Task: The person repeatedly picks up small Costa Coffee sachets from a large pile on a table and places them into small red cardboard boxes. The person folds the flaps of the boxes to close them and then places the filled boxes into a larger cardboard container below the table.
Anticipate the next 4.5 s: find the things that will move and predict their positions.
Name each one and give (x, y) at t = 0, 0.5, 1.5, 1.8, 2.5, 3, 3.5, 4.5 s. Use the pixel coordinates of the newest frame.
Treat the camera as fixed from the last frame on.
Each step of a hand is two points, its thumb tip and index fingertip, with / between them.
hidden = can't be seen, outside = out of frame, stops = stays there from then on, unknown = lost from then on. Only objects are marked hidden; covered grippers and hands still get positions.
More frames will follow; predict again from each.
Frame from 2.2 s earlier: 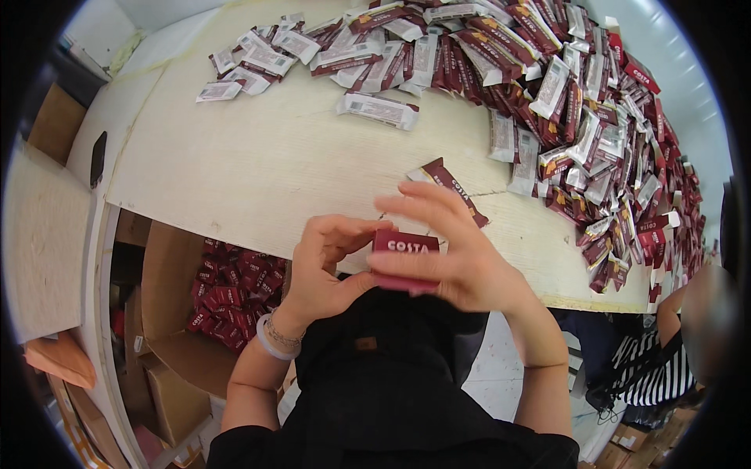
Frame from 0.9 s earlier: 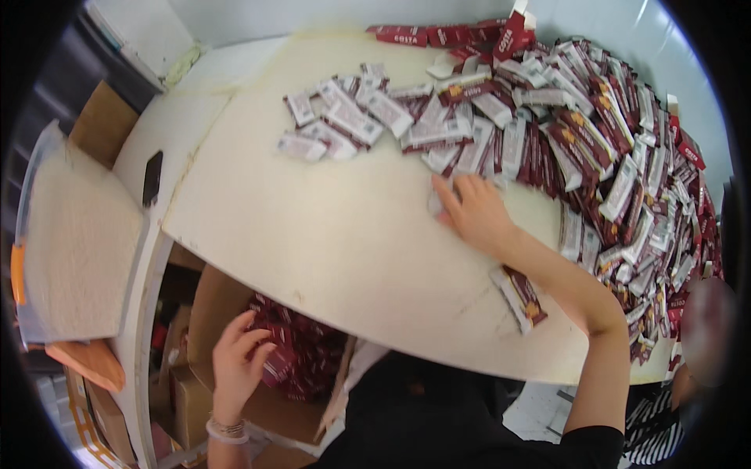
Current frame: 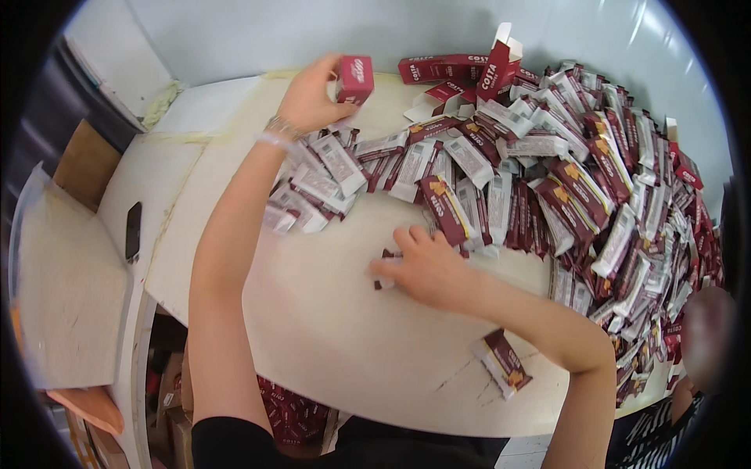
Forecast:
small red Costa box: (354, 79) (417, 426) (449, 413) (460, 410) (448, 416) (386, 427) hidden hidden
small red Costa box: (424, 69) (424, 69) (424, 69) (424, 69) (424, 69) (424, 69) (424, 69) (431, 383)
bunch of Costa sachets: (393, 269) (458, 411) (460, 411) (467, 412) hidden hidden hidden hidden
bunch of Costa sachets: (446, 211) (446, 211) (446, 211) (446, 211) (446, 211) (446, 211) (441, 234) (546, 364)
left hand: (349, 101)/(351, 58) (422, 441)/(380, 414) (444, 412)/(449, 407) (445, 424)/(457, 415) (442, 419)/(426, 402) (380, 420)/(373, 413) (337, 137)/(339, 107) (380, 356)/(381, 371)
right hand: (407, 275)/(376, 259) (441, 386)/(445, 341) (443, 442)/(457, 408) (481, 410)/(472, 355) (460, 424)/(455, 417) (426, 457)/(407, 394) (426, 275)/(424, 225) (600, 324)/(601, 294)

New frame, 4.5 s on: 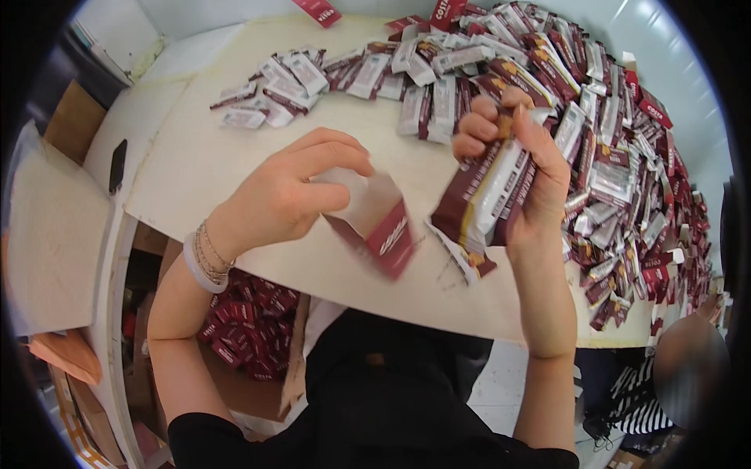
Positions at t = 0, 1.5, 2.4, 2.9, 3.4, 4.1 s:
small red Costa box: (375, 226) (405, 274) (394, 272) (232, 302) hidden hidden
small red Costa box: (318, 11) (318, 11) (318, 11) (318, 11) (296, 32) (240, 100)
bunch of Costa sachets: (489, 188) (412, 283) hidden hidden hidden hidden
bunch of Costa sachets: (428, 110) (428, 110) (428, 110) (428, 110) (395, 128) (387, 130)
left hand: (323, 192)/(322, 198) (385, 295)/(399, 275) (384, 288)/(365, 258) (231, 326)/(232, 305) (305, 16)/(292, 13) (253, 141)/(243, 80)
right hand: (523, 116)/(522, 103) (434, 278)/(438, 252) (400, 310)/(387, 276) (389, 157)/(399, 112) (393, 170)/(389, 128) (404, 153)/(388, 99)

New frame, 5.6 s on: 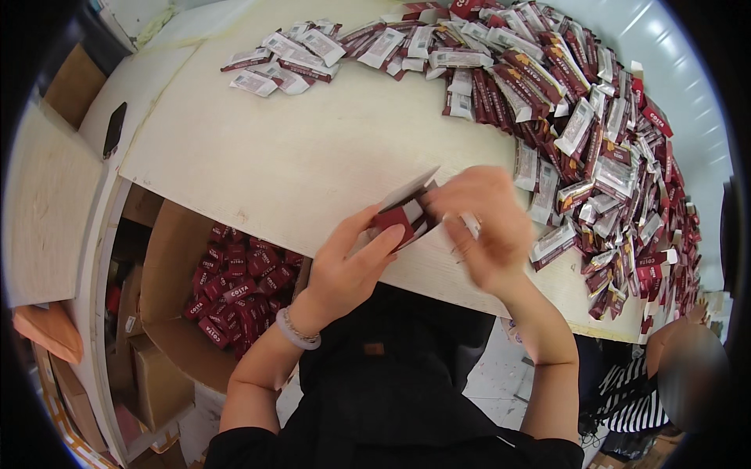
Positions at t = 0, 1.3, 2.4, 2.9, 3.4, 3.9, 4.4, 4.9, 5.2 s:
small red Costa box: (405, 218) (346, 229) hidden hidden hidden hidden hidden hidden hidden
small red Costa box: (467, 6) hidden outside (407, 233) (433, 230) (419, 245) (423, 255) (426, 271) (430, 265)
bunch of Costa sachets: (552, 243) (552, 243) (547, 204) (499, 212) (450, 228) hidden hidden hidden hidden
left hand: (393, 251)/(393, 228) (315, 257)/(321, 232) outside (410, 272)/(414, 225) (425, 265)/(403, 237) (412, 267)/(425, 244) (402, 276)/(374, 213) (404, 278)/(417, 245) (405, 281)/(390, 233)
right hand: (442, 222)/(439, 208) (430, 278)/(430, 219) (542, 220)/(536, 190) (533, 167)/(529, 151) (457, 203)/(480, 191) (445, 261)/(449, 232) (446, 289)/(409, 220) (430, 282)/(408, 238) (421, 300)/(414, 258)

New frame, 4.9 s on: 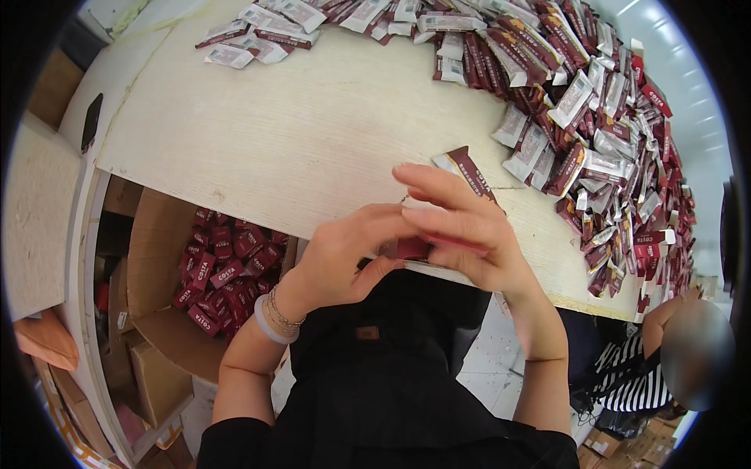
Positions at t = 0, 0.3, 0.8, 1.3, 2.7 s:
small red Costa box: hidden hidden hidden outside (416, 143)
bunch of Costa sachets: (527, 148) (527, 148) (527, 148) (527, 148) (504, 140)
left hand: (396, 256)/(409, 219) (397, 259)/(379, 206) (396, 254)/(376, 201) (228, 132)/(239, 99) (388, 180)/(407, 148)
right hand: (425, 261)/(400, 211) (416, 280)/(407, 234) (402, 309)/(391, 237) (526, 169)/(562, 141) (522, 161)/(500, 117)

